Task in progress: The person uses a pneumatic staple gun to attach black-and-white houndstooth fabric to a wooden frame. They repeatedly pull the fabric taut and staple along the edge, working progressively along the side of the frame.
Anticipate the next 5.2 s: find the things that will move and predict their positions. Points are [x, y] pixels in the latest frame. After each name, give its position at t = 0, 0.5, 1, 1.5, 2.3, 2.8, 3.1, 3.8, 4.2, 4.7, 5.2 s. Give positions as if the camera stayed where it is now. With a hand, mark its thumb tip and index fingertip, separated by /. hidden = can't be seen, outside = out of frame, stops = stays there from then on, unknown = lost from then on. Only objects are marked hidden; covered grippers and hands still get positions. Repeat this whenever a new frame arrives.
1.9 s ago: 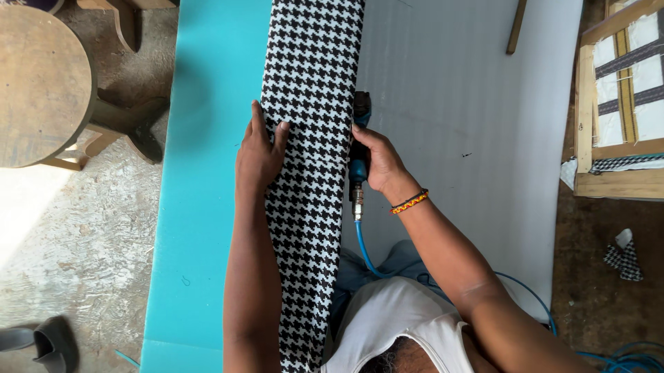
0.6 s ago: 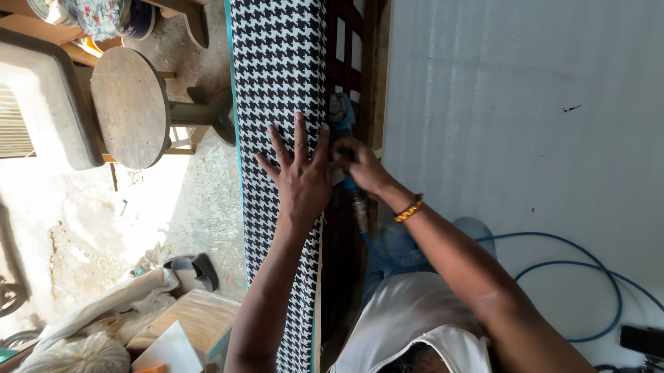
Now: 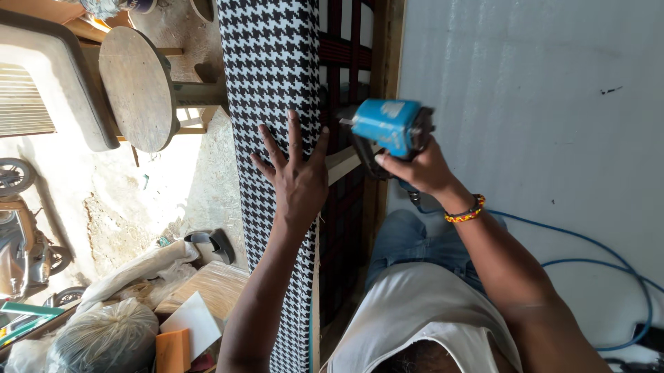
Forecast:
blue pneumatic staple gun: [389, 135] [381, 140] [365, 168] [417, 149] [360, 193] [351, 201] [333, 213] [339, 213] [341, 207] [394, 192] [377, 188]
black-and-white houndstooth fabric: [274, 150] [274, 152] [272, 157] [288, 186] [294, 202] [293, 215] [295, 223] [305, 211] [294, 218] [293, 209] [285, 211]
left hand: [317, 160]/[327, 132] [316, 161]/[329, 138] [316, 160]/[305, 119] [250, 167]/[243, 138] [334, 249]/[316, 221] [330, 257]/[329, 251] [333, 254]/[331, 246] [277, 157]/[257, 128] [327, 206]/[319, 169] [325, 204]/[334, 172] [319, 200]/[312, 167]
right hand: [382, 160]/[387, 148] [383, 168]/[380, 143] [373, 191]/[371, 183] [399, 175]/[412, 165] [367, 199]/[366, 193] [361, 216]/[364, 206] [350, 226]/[342, 210] [349, 215]/[344, 222] [344, 223]/[343, 228] [418, 206]/[423, 183] [387, 199]/[381, 184]

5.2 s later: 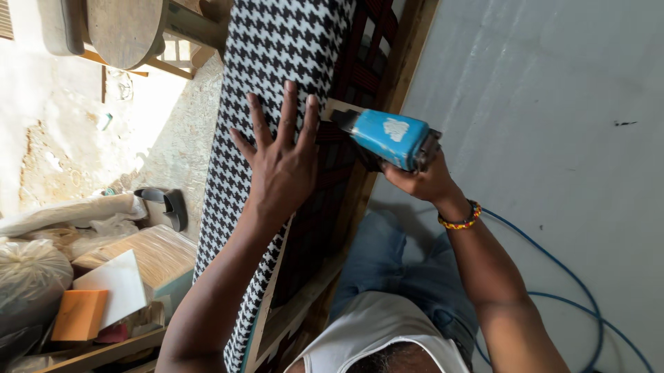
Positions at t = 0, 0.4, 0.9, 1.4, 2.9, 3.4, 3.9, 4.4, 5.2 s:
blue pneumatic staple gun: [386, 140] [375, 130] [384, 140] [391, 75] [518, 311] [488, 309] stops
black-and-white houndstooth fabric: [268, 145] [261, 143] [260, 140] [263, 126] [232, 276] [240, 272] [249, 276] [269, 261] [292, 249]
left hand: [311, 145]/[314, 99] [313, 139]/[312, 91] [316, 140]/[316, 81] [315, 140]/[318, 80] [295, 262]/[262, 215] [294, 259]/[265, 215] [291, 259]/[287, 259] [303, 277]/[298, 279] [330, 282]/[331, 283]
right hand: [387, 167]/[386, 147] [375, 161]/[375, 138] [376, 171]/[376, 158] [393, 117]/[392, 84] [473, 319]/[497, 304] [448, 291]/[457, 286] [308, 184]/[310, 183] [287, 174]/[292, 165] [283, 152]/[303, 160]

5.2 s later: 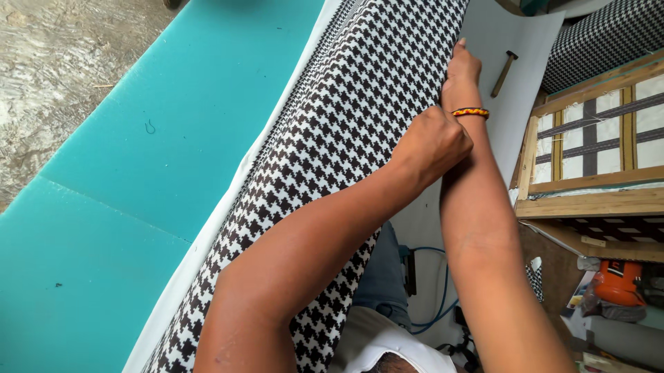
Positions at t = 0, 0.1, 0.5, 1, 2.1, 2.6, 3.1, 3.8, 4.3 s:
black-and-white houndstooth fabric: [332, 150] [334, 150] [338, 135] [352, 97] [362, 57] [395, 41] [394, 49] [389, 52] [418, 13]
left hand: [441, 137]/[436, 143] [436, 139]/[432, 144] [421, 143]/[419, 141] [438, 112]/[439, 106] [445, 52]/[457, 18] outside outside/[363, 8] outside outside
right hand: [466, 10]/[445, 35] [468, 12]/[444, 35] [466, 18]/[436, 25] [447, 45]/[432, 45] [409, 81]/[405, 95] [422, 31]/[448, 22] [389, 18]/outside [406, 36]/[443, 20] [365, 20]/[359, 2]

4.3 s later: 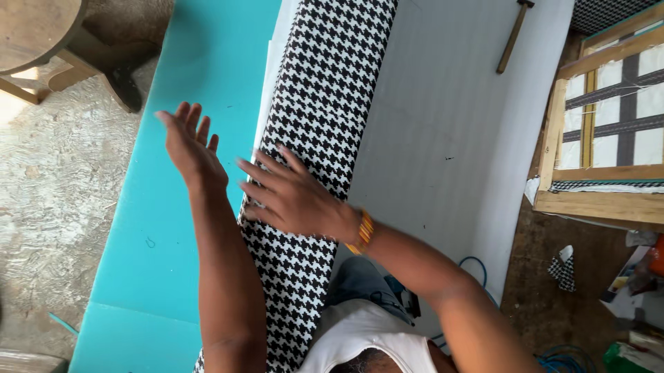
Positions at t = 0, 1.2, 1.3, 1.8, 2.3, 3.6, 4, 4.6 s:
black-and-white houndstooth fabric: [309, 161] [307, 190] [305, 194] [293, 202] [275, 204] [270, 193] [285, 185] [263, 217]
left hand: [159, 113]/[184, 103] [298, 125]/[272, 89] [289, 119]/[269, 89] [289, 136]/[262, 99] [330, 198]/[331, 168] [324, 193]/[331, 161] [313, 193]/[333, 163] [313, 184]/[340, 147]
right hand: [246, 211]/[242, 182] [347, 194]/[341, 200] [350, 186]/[341, 194] [345, 164]/[334, 182] [331, 178]/[316, 185] [309, 200]/[304, 200] [381, 277]/[389, 280] [384, 287]/[407, 290]

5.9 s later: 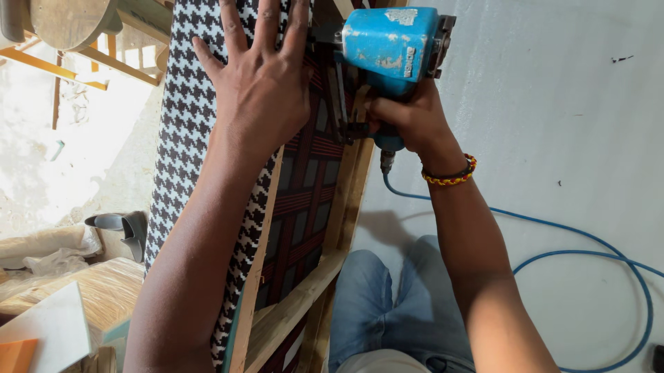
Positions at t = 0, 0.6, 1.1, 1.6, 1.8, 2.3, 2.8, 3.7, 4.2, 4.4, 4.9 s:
blue pneumatic staple gun: [386, 64] [424, 99] [486, 228] [468, 237] [468, 237] [468, 237] [468, 237] [468, 237] [481, 234] [481, 232] [488, 207]
black-and-white houndstooth fabric: [205, 135] [206, 136] [241, 152] [269, 172] [270, 185] [295, 201] [267, 211] [223, 170] [204, 170] [201, 173] [202, 184]
left hand: [289, 80]/outside [312, 84]/outside [182, 71]/[166, 30] [187, 53]/[220, 27] [190, 47]/[222, 16] [191, 36]/outside [179, 53]/[209, 15] [284, 99]/[277, 37] [284, 117]/[298, 67] [287, 120]/[297, 68] [283, 122]/[279, 48]
right hand: [374, 106]/[374, 87] [415, 133]/[423, 117] [475, 229]/[481, 219] [325, 111]/[321, 113] [316, 98]/[313, 96] [334, 66]/[331, 61] [323, 38]/[326, 88] [310, 75]/[293, 105] [456, 218]/[475, 222] [455, 238]/[483, 239] [473, 220]/[484, 218]

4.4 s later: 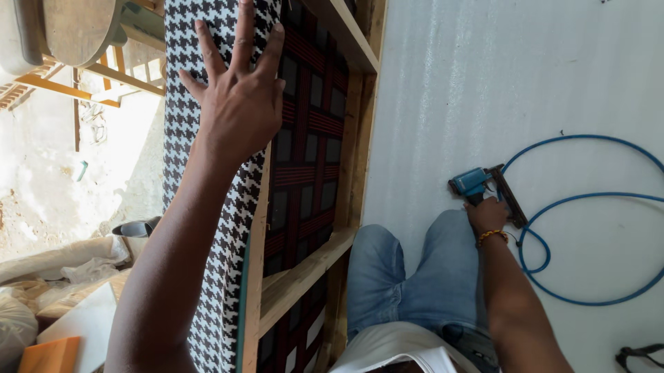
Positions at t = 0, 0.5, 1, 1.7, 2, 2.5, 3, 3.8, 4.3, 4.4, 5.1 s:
blue pneumatic staple gun: [485, 193] [487, 164] [353, 71] [395, 92] [475, 145] [491, 156] stops
black-and-white houndstooth fabric: [207, 140] [209, 149] [202, 149] [206, 142] [215, 116] [209, 81] [226, 158] [199, 169] [218, 190] [242, 171] [233, 176]
left hand: [278, 83]/[281, 34] [274, 85]/[262, 15] [281, 94]/[263, 13] [290, 104]/[263, 7] [311, 99]/[215, 2] [279, 65]/[233, 20] outside outside [155, 27]/[151, 2] [192, 56]/[175, 22] [280, 142]/[286, 103]
right hand: [459, 201]/[488, 200] [472, 177]/[484, 175] [351, 113]/[349, 94] [408, 126]/[415, 98] [475, 157]/[471, 139] [407, 161]/[412, 160] [305, 107]/[307, 110] [276, 65]/[281, 102] [274, 67]/[287, 118] [289, 77]/[293, 120] [316, 142]/[314, 154]

